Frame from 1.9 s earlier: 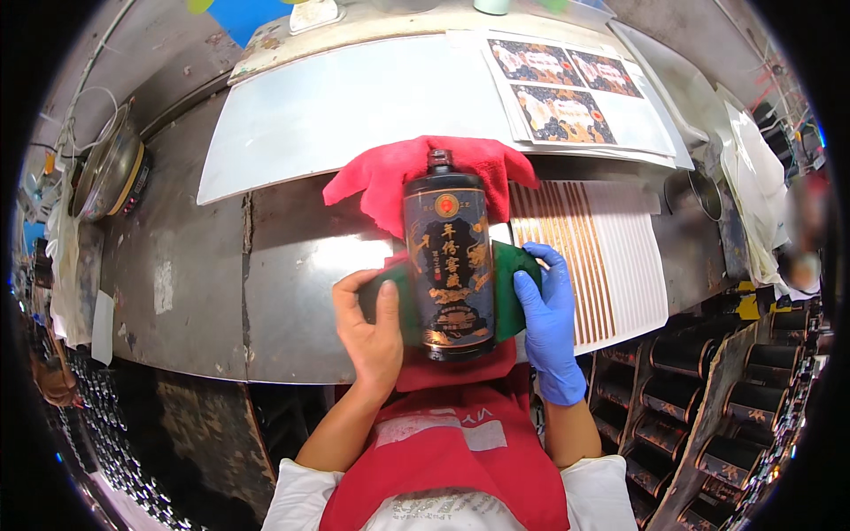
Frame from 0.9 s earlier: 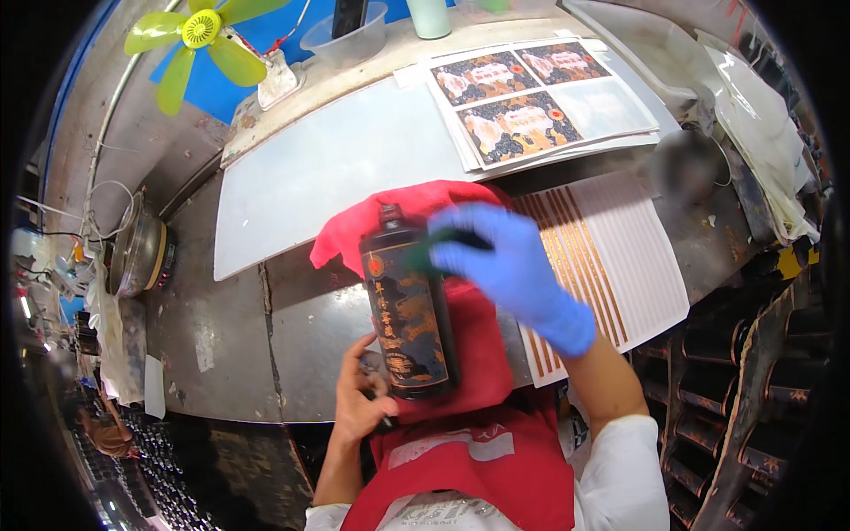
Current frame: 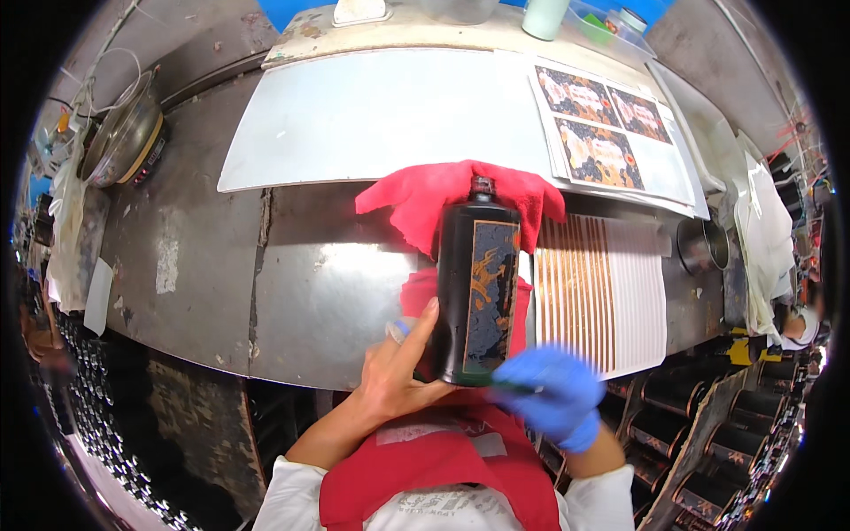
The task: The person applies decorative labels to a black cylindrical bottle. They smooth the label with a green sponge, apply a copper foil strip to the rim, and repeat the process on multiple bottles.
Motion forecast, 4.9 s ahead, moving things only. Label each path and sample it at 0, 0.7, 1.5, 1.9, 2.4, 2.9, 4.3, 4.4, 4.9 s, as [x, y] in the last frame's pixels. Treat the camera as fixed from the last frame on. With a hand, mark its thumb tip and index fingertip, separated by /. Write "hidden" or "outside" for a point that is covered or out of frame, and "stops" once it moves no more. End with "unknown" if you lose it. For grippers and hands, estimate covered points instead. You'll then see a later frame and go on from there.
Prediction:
angular green scraper: [505, 385] [533, 146] [603, 418] [654, 446] [678, 416] [650, 299] [634, 288] [632, 287] [623, 283]
copper foil strip: hidden hidden hidden [632, 374] [593, 390] [541, 233] [534, 235] [533, 235] [521, 239]
left hand: [456, 373]/[434, 303] [397, 306]/[377, 273] [474, 386]/[441, 276] [479, 402]/[475, 323] [536, 397]/[526, 409] [448, 226]/[445, 224] [461, 218]/[437, 221] [458, 218]/[436, 223] [516, 391]/[536, 339]
right hand: [494, 393]/[496, 372] [541, 153]/[547, 128] [612, 384]/[616, 376] [655, 407]/[642, 395] [646, 393]/[649, 376] [635, 247]/[635, 251] [621, 242]/[624, 250] [618, 242]/[620, 251] [601, 239]/[606, 246]

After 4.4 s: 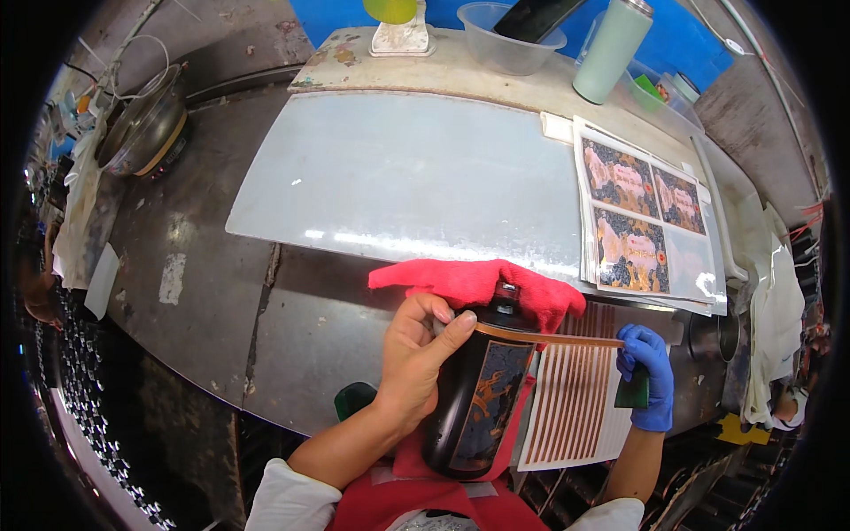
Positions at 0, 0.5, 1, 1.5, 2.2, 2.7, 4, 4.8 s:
black bottle with decorated label: [481, 388] [481, 376] [472, 377] [470, 386] [470, 381] [480, 389] [469, 377] [461, 380]
angular green scraper: [632, 389] [625, 380] [607, 393] [570, 403] [554, 406] [587, 384] [546, 349] [535, 359]
copper foil strip: [545, 339] [532, 325] [504, 328] [493, 332] [490, 329] [499, 326] [472, 314] [479, 314]
left hand: [470, 318]/[446, 318] [497, 481]/[524, 446] [474, 487]/[501, 446] [456, 484]/[433, 410] [477, 461]/[500, 430] [447, 358]/[425, 280] [474, 477]/[499, 442] [450, 469]/[443, 402]
right hand: [629, 343]/[630, 350] [613, 334]/[616, 340] [586, 343]/[583, 343] [537, 341]/[537, 342] [525, 332]/[528, 339] [617, 308]/[588, 323] [546, 347]/[567, 317] [541, 342]/[554, 319]

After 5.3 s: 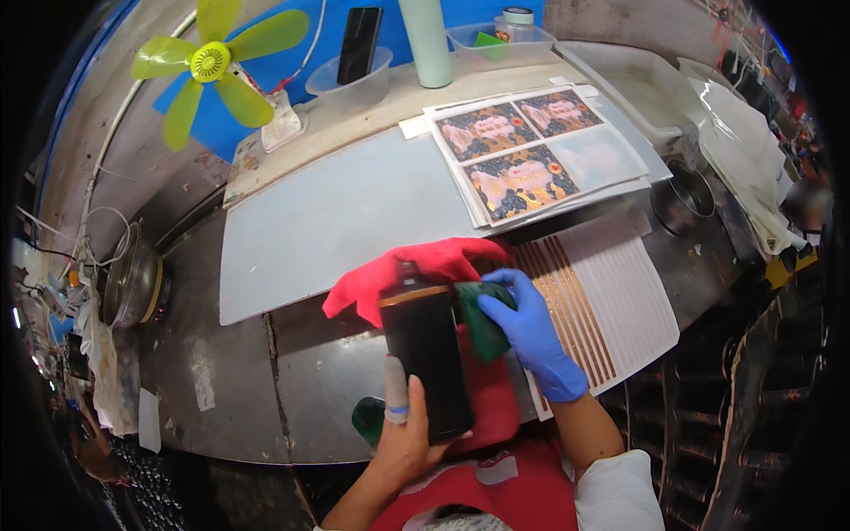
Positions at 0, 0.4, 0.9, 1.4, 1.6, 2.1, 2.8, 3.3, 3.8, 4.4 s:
angular green scraper: [485, 319] [626, 412] [618, 404] [625, 434] [554, 475] [630, 422] [629, 400] [626, 397] [628, 396] [623, 390]
copper foil strip: hidden hidden [588, 308] [588, 352] [486, 463] [502, 424] [518, 406] [515, 406] [520, 405] [512, 406]
left hand: [464, 437]/[406, 375] [452, 435]/[394, 376] [442, 422]/[385, 370] [458, 437]/[400, 372] [474, 486]/[462, 390] [408, 449]/[402, 449] [439, 433]/[426, 441] [448, 437]/[415, 418] [445, 435]/[413, 415] [433, 434]/[409, 411]
right hand: [483, 301]/[488, 282] [636, 378]/[629, 386] [620, 378]/[616, 384] [611, 384]/[614, 380] [516, 470]/[518, 462] [609, 377]/[612, 380] [610, 357]/[613, 362] [607, 354]/[608, 359] [610, 354]/[611, 359] [602, 356]/[602, 360]

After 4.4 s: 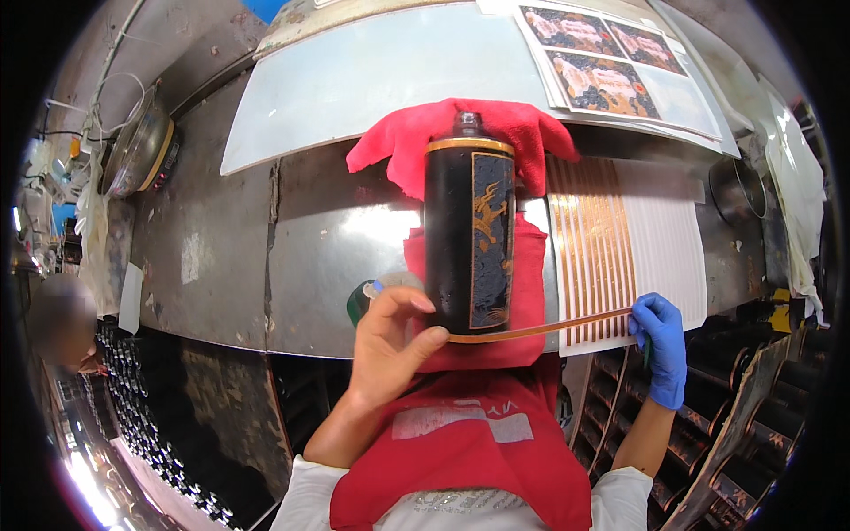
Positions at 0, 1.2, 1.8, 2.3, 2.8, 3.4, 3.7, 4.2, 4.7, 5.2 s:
black bottle with decorated label: [469, 230] [453, 236] [458, 236] [466, 235] stops
angular green scraper: [647, 352] [562, 381] [534, 387] [533, 393] [542, 401] [541, 386] [556, 364] [542, 368] [530, 369] [582, 323]
copper foil strip: [538, 329] [466, 346] [462, 343] [468, 342] [475, 348] [477, 344] [477, 344] [478, 340] stops
left hand: [446, 339]/[421, 303] [454, 345]/[412, 257] [472, 351]/[433, 256] [488, 353]/[470, 253] [446, 338]/[442, 261] [464, 349]/[444, 260] [490, 351]/[467, 255] [462, 338]/[422, 244] [463, 330]/[421, 236] [470, 337]/[429, 239]
right hand: [636, 307]/[634, 311] [532, 333]/[531, 331] [502, 336]/[506, 333] [501, 344]/[505, 342] [506, 353]/[510, 349] [509, 336]/[511, 335] [530, 309]/[531, 313] [510, 318]/[511, 314] [498, 321]/[509, 321] [593, 303]/[591, 284]

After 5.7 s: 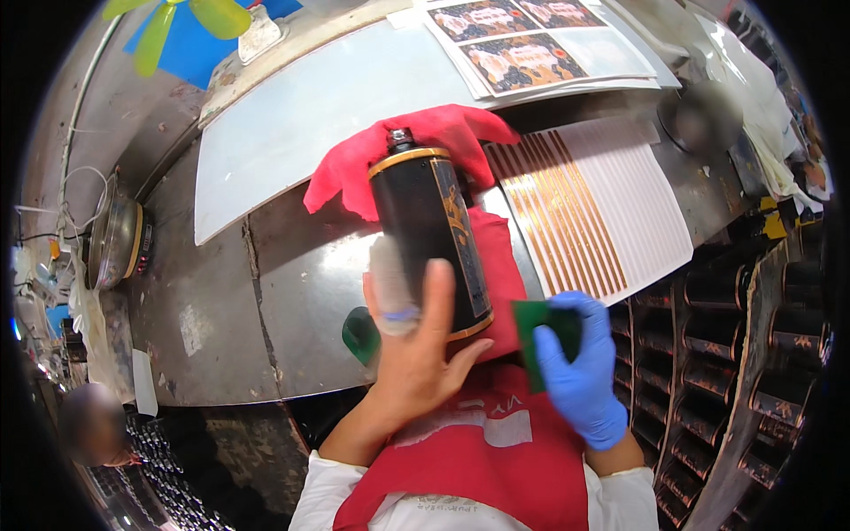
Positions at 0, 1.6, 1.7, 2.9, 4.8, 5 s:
black bottle with decorated label: [430, 239] [414, 247] [415, 247] [416, 247] hidden hidden
angular green scraper: [542, 339] [509, 334] [510, 334] [514, 215] hidden [637, 188]
copper foil strip: [409, 155] [397, 163] [397, 163] [397, 170] hidden hidden
copper foil strip: [470, 329] [446, 345] [446, 344] [439, 336] hidden hidden
left hand: [462, 337]/[429, 260] [450, 337]/[393, 268] [449, 336]/[383, 269] [434, 336]/[373, 268] [238, 505]/[229, 519] outside
right hand: [545, 329]/[556, 300] [509, 328]/[518, 297] [511, 326]/[519, 295] [502, 163]/[493, 170] [669, 123]/[668, 106] [572, 108]/[573, 98]

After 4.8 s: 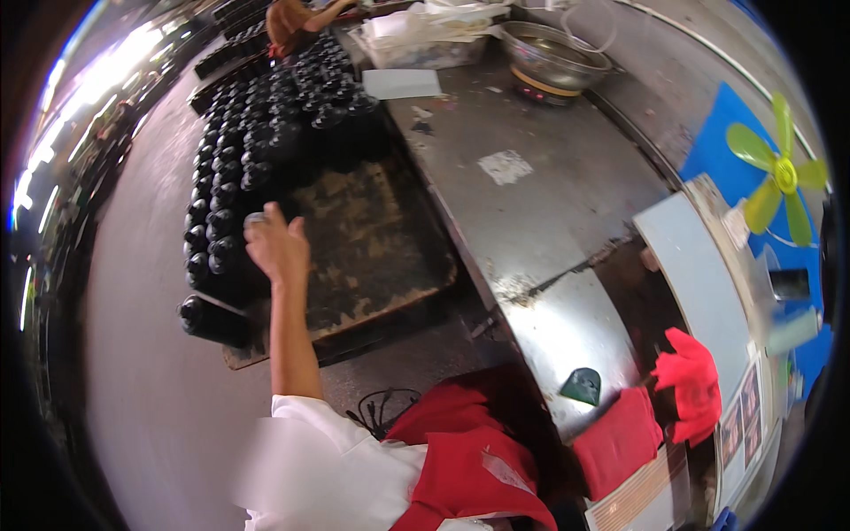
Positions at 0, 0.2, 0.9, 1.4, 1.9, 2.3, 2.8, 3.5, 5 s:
black bottle: [216, 321] [210, 320] [649, 359] [664, 410] [656, 411] [648, 417] [680, 406] stops
angular green scraper: hidden [701, 499] [686, 488] [681, 491] [688, 482] [729, 482] [697, 477] hidden [672, 445]
black and gold decorative label: [732, 431] [732, 431] [732, 431] [732, 431] [736, 418] [781, 405] [703, 441] [684, 416] [685, 415]
left hand: [298, 225]/[273, 210] [227, 250]/[209, 256] [562, 296]/[547, 258] [708, 375]/[707, 364] [668, 416]/[673, 363] [655, 396]/[660, 374] [672, 424]/[678, 418] [676, 380]/[678, 374] [686, 377]/[685, 371]
right hand: [728, 497]/[731, 496] [732, 453]/[733, 452] [716, 470]/[725, 462] [714, 469]/[712, 467] [720, 459]/[712, 463] [739, 459]/[741, 464] [689, 467]/[689, 466] [685, 419]/[685, 418] [693, 410]/[691, 410]

